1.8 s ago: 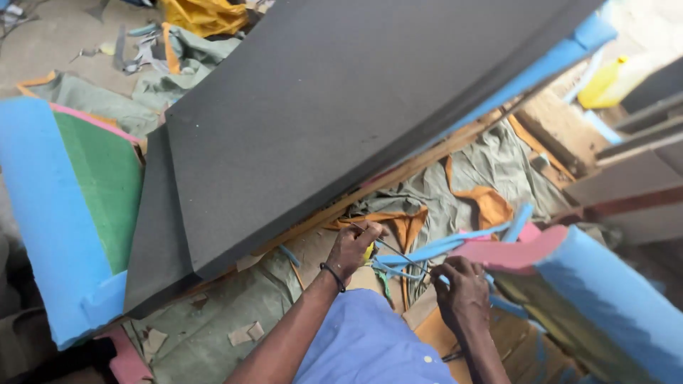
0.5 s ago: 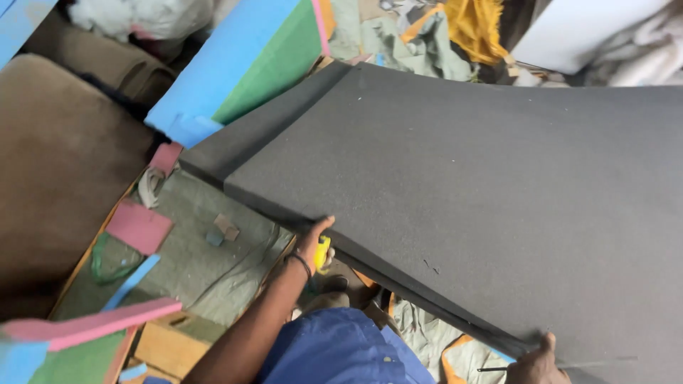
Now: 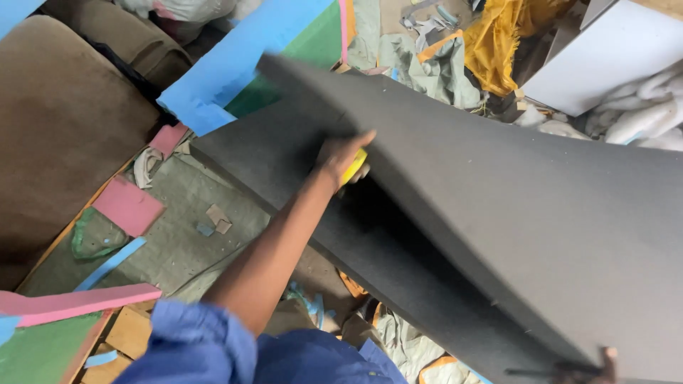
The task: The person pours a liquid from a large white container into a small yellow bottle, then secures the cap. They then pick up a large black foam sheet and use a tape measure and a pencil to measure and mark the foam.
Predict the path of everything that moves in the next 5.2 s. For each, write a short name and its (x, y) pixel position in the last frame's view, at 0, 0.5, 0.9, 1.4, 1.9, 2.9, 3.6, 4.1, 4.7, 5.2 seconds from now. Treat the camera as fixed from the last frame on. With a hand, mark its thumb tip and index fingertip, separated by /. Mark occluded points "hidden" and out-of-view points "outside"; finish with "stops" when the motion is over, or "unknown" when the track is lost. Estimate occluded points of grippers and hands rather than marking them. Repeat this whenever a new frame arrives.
large black foam sheet: (539, 219) (375, 89) (227, 129) (198, 126) (328, 118) stops
yellow tape measure: (353, 166) (133, 16) (78, 198) (90, 210) (102, 222) outside outside outside (21, 136) outside
thin metal hacksaw blade: (576, 377) (540, 329) (296, 278) (213, 190) (131, 213) (20, 58) (10, 81) (159, 67) (55, 111) (126, 67)
left hand: (376, 132)/(358, 162) outside (62, 159)/(79, 184) (74, 178)/(76, 190) (94, 185)/(117, 195) outside outside outside (25, 112)/(35, 123) outside
right hand: (609, 340)/(569, 363) (592, 300)/(580, 302) (281, 263)/(270, 285) (211, 204)/(222, 191) (133, 217)/(141, 216) outside/(31, 71) (14, 86)/(16, 83) (124, 33)/(137, 37) (36, 77)/(42, 87) (96, 20)/(105, 32)

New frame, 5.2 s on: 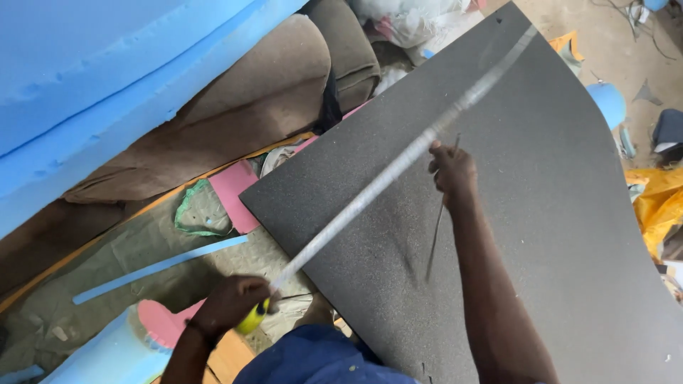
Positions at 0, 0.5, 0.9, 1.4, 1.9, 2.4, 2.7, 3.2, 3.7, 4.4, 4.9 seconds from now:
yellow tape measure: (253, 317) (299, 226) (330, 177) (331, 174) (235, 230) (231, 223) (229, 209) stops
thin metal hacksaw blade: (441, 211) (405, 246) (407, 249) (406, 245) (378, 215) (349, 183) (339, 170) (355, 200) (353, 202) (361, 191) (359, 192)
left hand: (272, 290)/(262, 309) (317, 208)/(313, 211) (343, 160)/(336, 161) (340, 157)/(333, 159) (246, 211)/(247, 210) (238, 209)/(243, 206) stops
right hand: (433, 144)/(430, 155) (388, 241)/(399, 258) (385, 245)/(398, 261) (385, 244)/(398, 259) (412, 230)/(397, 251) (354, 192)/(349, 183) (348, 180)/(341, 166) (325, 183)/(309, 168) (318, 185)/(301, 170) (330, 174)/(315, 165) (329, 174)/(314, 164)

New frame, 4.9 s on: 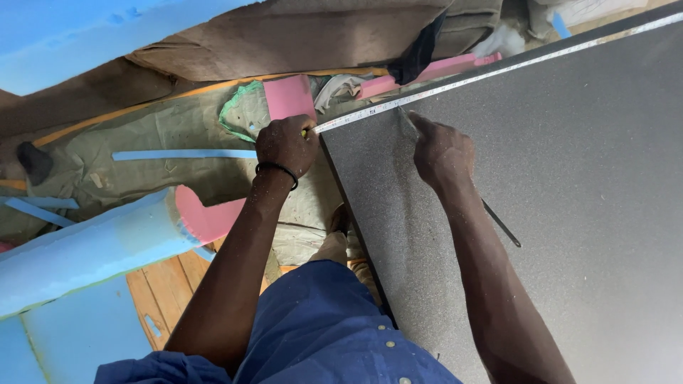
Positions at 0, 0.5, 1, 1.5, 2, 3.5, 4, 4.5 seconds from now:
yellow tape measure: (304, 134) (303, 134) (303, 133) (302, 132) (303, 132) (298, 136) (303, 135) (306, 170)
thin metal hacksaw blade: (451, 171) (450, 170) (448, 170) (447, 170) (447, 173) (447, 245) (429, 192) (464, 121)
left hand: (311, 133)/(317, 131) (310, 134)/(316, 131) (308, 132)/(315, 130) (309, 131)/(315, 131) (309, 131)/(314, 130) (304, 135)/(309, 135) (309, 132)/(314, 134) (335, 148)/(337, 146)
right hand: (427, 138)/(412, 119) (426, 137)/(411, 118) (424, 135)/(410, 114) (425, 135)/(411, 114) (423, 138)/(408, 116) (446, 245)/(446, 255) (429, 205)/(429, 186) (457, 146)/(454, 129)

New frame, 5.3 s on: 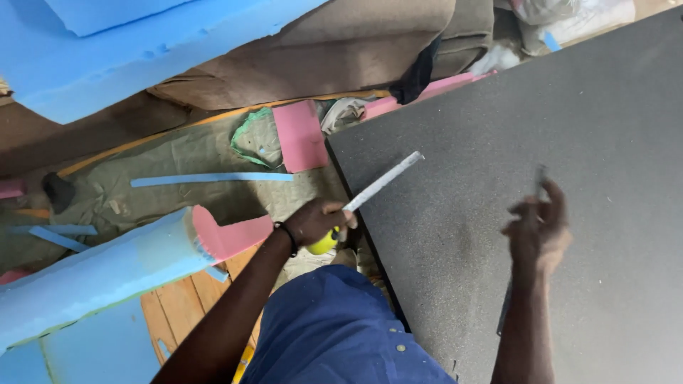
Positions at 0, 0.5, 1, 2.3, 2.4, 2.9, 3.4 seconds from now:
yellow tape measure: (323, 240) (302, 215) (296, 202) (310, 208) (320, 216) (353, 255) (396, 292)
thin metal hacksaw blade: (523, 245) (402, 140) (398, 128) (419, 155) (434, 175) (470, 272) (491, 351)
left hand: (350, 213)/(353, 228) (337, 194)/(335, 207) (328, 183)/(327, 197) (340, 195)/(339, 204) (350, 202)/(343, 209) (388, 247)/(375, 245) (432, 296)/(417, 292)
right hand: (533, 198)/(543, 178) (408, 154)/(406, 143) (399, 141)/(402, 131) (417, 161)/(423, 163) (431, 183)/(436, 186) (465, 278)/(470, 279) (486, 357)/(489, 361)

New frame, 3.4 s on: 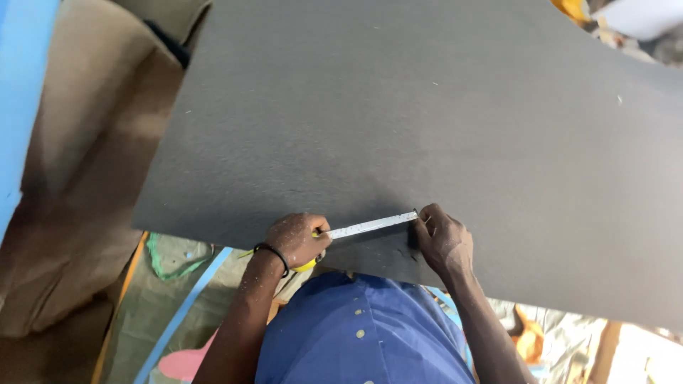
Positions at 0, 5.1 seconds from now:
yellow tape measure: (306, 262) (113, 186)
left hand: (330, 235)/(323, 243) (147, 182)/(147, 169)

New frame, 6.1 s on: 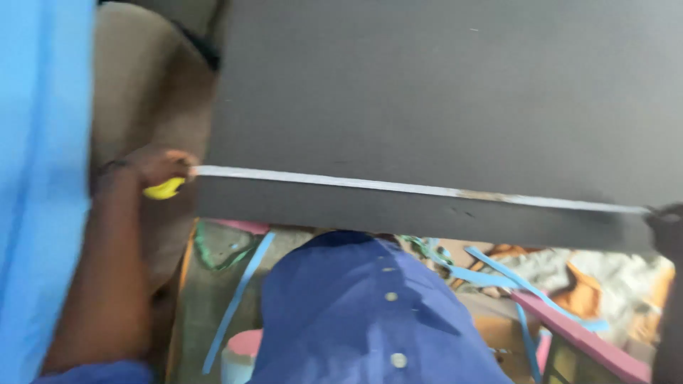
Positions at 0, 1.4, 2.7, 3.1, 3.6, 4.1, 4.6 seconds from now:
yellow tape measure: (163, 189) hidden (641, 269) outside outside outside (657, 348)
right hand: (638, 213)/(649, 216) outside outside outside outside outside outside

